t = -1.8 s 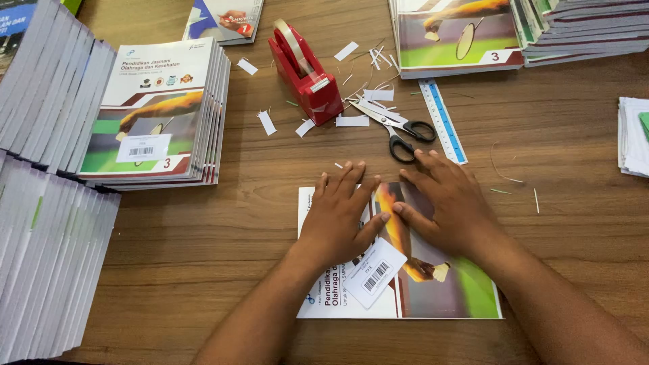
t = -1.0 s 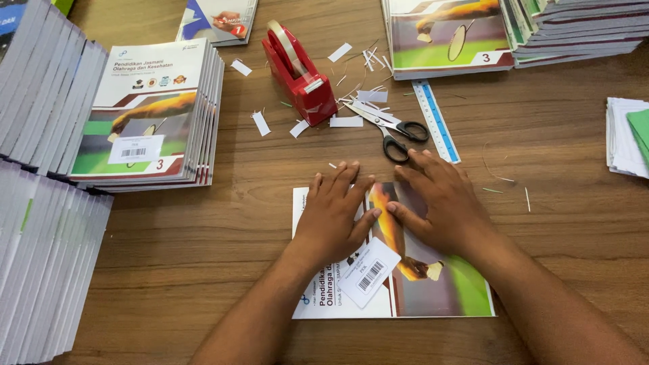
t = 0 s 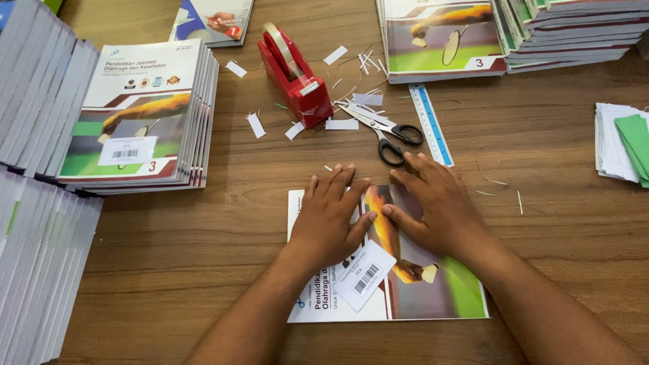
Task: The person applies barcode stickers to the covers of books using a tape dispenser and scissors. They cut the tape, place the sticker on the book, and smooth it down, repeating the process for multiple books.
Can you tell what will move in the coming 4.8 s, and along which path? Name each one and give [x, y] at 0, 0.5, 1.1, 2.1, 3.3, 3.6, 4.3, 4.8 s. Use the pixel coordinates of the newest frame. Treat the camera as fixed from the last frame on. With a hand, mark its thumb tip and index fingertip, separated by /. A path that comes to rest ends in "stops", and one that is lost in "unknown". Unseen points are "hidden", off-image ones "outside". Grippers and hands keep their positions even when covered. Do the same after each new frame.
textbook with badminton cover: [386, 253] [386, 253] [386, 253] [386, 253] [386, 253] [386, 253] [383, 239] [369, 231]
white barcode label: [364, 275] [364, 275] [364, 275] [364, 275] [370, 242] [389, 224] [418, 238] [418, 202]
blue and silver ruler: [431, 125] [431, 125] [431, 125] [431, 125] [431, 125] [431, 125] [474, 161] [509, 150]
left hand: [373, 215]/[367, 182] [375, 215]/[370, 182] [373, 210]/[369, 178] [335, 221]/[344, 208] [343, 222]/[345, 202] [352, 228]/[342, 187] [337, 268]/[323, 182] [375, 271]/[340, 189]
right hand: [387, 208]/[391, 175] [391, 210]/[393, 175] [389, 202]/[397, 164] [423, 226]/[425, 203] [393, 243]/[387, 222] [405, 226]/[404, 219] [431, 242]/[425, 184] [461, 181]/[460, 159]

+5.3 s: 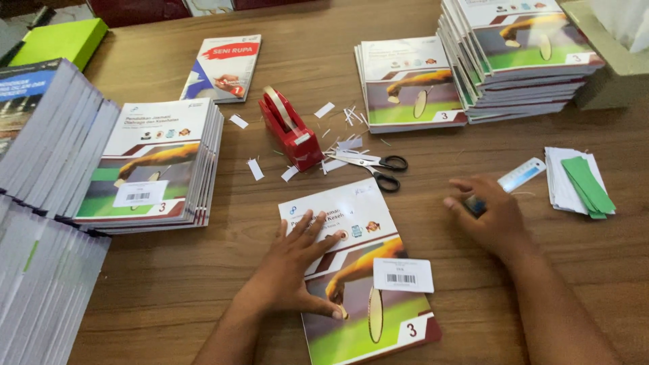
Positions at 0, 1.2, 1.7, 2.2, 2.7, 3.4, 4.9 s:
textbook with badminton cover: [357, 269] [366, 245] [368, 242] [362, 240] stops
white barcode label: [403, 275] [385, 274] [382, 270] [376, 270] [375, 271] [390, 262] [392, 292]
blue and silver ruler: [507, 184] [501, 187] [501, 187] [501, 187] [501, 187] [494, 185] [479, 178]
left hand: [338, 323]/[344, 234] [358, 311]/[345, 229] [358, 305]/[347, 225] [358, 306]/[343, 226] [361, 292]/[357, 248] [416, 264]/[413, 236] [416, 151]/[427, 145]
right hand: [449, 204]/[454, 182] [391, 281]/[385, 264] [387, 279]/[384, 263] [382, 281]/[381, 259] [382, 282]/[378, 254] [505, 179]/[498, 171] [505, 177]/[499, 180]

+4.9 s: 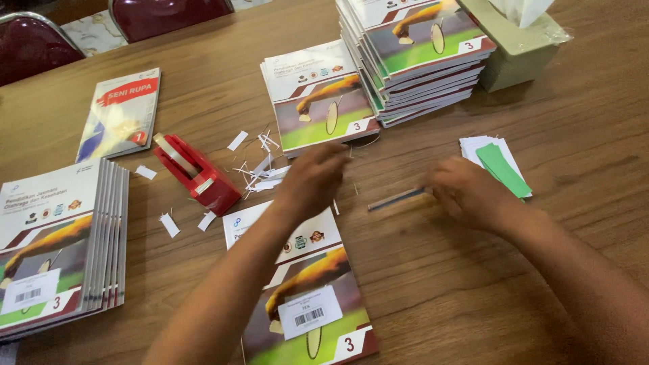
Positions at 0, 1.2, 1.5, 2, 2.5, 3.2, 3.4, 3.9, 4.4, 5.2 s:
textbook with badminton cover: [297, 284] [295, 301] [325, 295] [319, 298] [320, 294] [315, 291] [312, 289] stops
blue and silver ruler: [404, 196] [336, 174] [291, 189] [268, 199] stops
black-handled scissors: [285, 177] [285, 177] [285, 177] [285, 177] [272, 165] [299, 187] [309, 176] [324, 198] [328, 185] [317, 212]
left hand: [340, 172]/[348, 164] [303, 251]/[285, 215] [330, 243]/[319, 229] [297, 260]/[287, 246] [311, 236]/[287, 204] [302, 231]/[279, 203] [300, 230]/[278, 199] [297, 222]/[286, 196] [227, 205]/[231, 204] [301, 304]/[288, 259]
right hand: [432, 187]/[427, 190] [359, 154]/[354, 160] [314, 179]/[314, 183] [292, 206]/[295, 200] [295, 180]/[303, 165] [325, 186]/[327, 186] [329, 160]/[335, 191] [369, 174]/[339, 222] [346, 191]/[339, 207] [349, 216]/[343, 202]

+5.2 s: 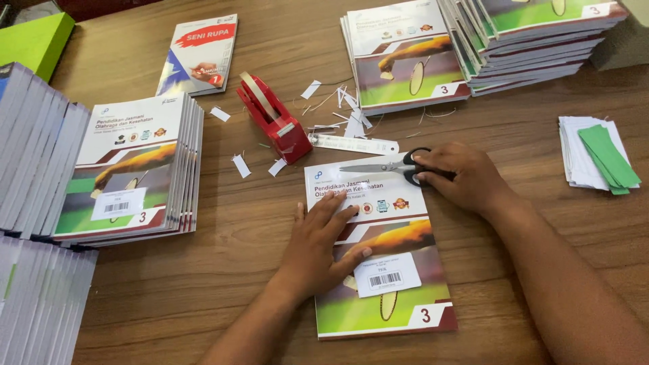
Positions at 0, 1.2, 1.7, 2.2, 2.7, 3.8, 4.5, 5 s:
black-handled scissors: [392, 167] [361, 175] stops
left hand: [369, 250]/[358, 208] [312, 264]/[328, 235] [352, 294]/[346, 243] [363, 300]/[355, 262] [362, 303]/[354, 266] [359, 299]/[353, 264] [359, 303]/[352, 255] [331, 263]/[320, 226]
right hand: [420, 177]/[416, 162] [405, 285]/[397, 250] [412, 300]/[399, 258] [413, 294]/[403, 260] [414, 295]/[403, 261] [415, 293]/[406, 262] [417, 295]/[401, 257] [420, 278]/[410, 234]

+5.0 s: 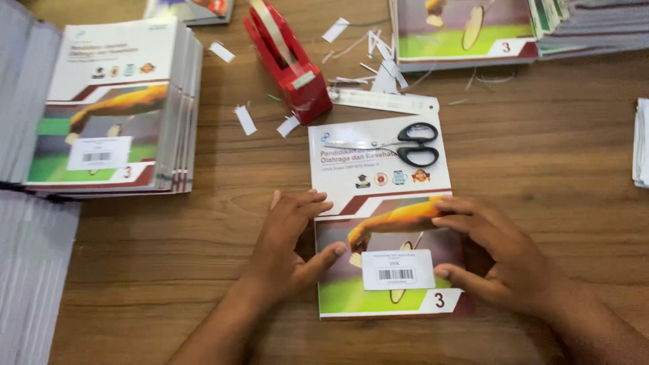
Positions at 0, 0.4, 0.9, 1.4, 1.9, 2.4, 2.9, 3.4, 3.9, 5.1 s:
strip of clear tape: hidden hidden hidden hidden [298, 100] [313, 103] [305, 97] [310, 102] [315, 110] [336, 122]
left hand: [341, 251]/[331, 208] [284, 119]/[263, 91] [287, 94]/[259, 64] [276, 94]/[262, 66] [277, 93]/[266, 64] [280, 96]/[290, 79] [283, 90]/[291, 70] [283, 93]/[294, 74] [282, 88]/[287, 67] [321, 97]/[326, 87]
right hand: [441, 273]/[436, 223] [465, 203]/[467, 189] [298, 68]/[301, 61] [282, 64]/[287, 39] [319, 121]/[317, 98] [336, 121]/[329, 113] [318, 115]/[320, 99] [324, 127]/[326, 107] [337, 135]/[333, 129] [348, 141]/[345, 131]

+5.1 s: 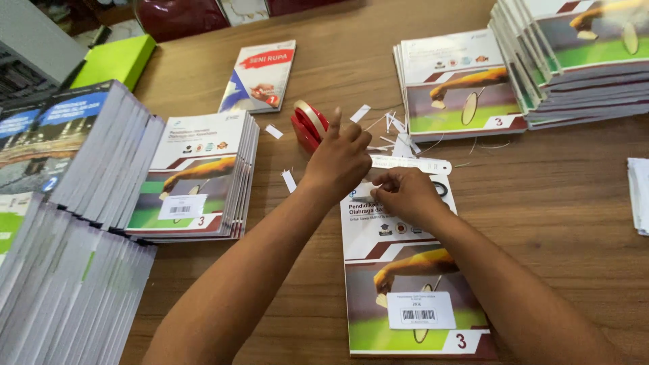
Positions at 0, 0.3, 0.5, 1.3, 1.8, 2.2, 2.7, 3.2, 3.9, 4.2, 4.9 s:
strip of clear tape: [369, 181] [369, 191] [381, 231] [423, 296] [422, 288] [422, 289] [422, 291] stops
left hand: [356, 163]/[360, 155] [342, 188]/[347, 191] [347, 243]/[353, 237] [393, 307]/[393, 304] [391, 304]/[394, 287] [389, 303]/[387, 280] [387, 301]/[383, 279] [388, 302]/[381, 279] [388, 300]/[382, 280] stops
right hand: [379, 196]/[376, 188] [389, 208]/[384, 203] [413, 236]/[408, 233] [461, 310]/[456, 308] [466, 307]/[456, 306] [465, 305]/[452, 294] [462, 307]/[459, 299] [459, 303]/[456, 290] [459, 303]/[454, 284] stops

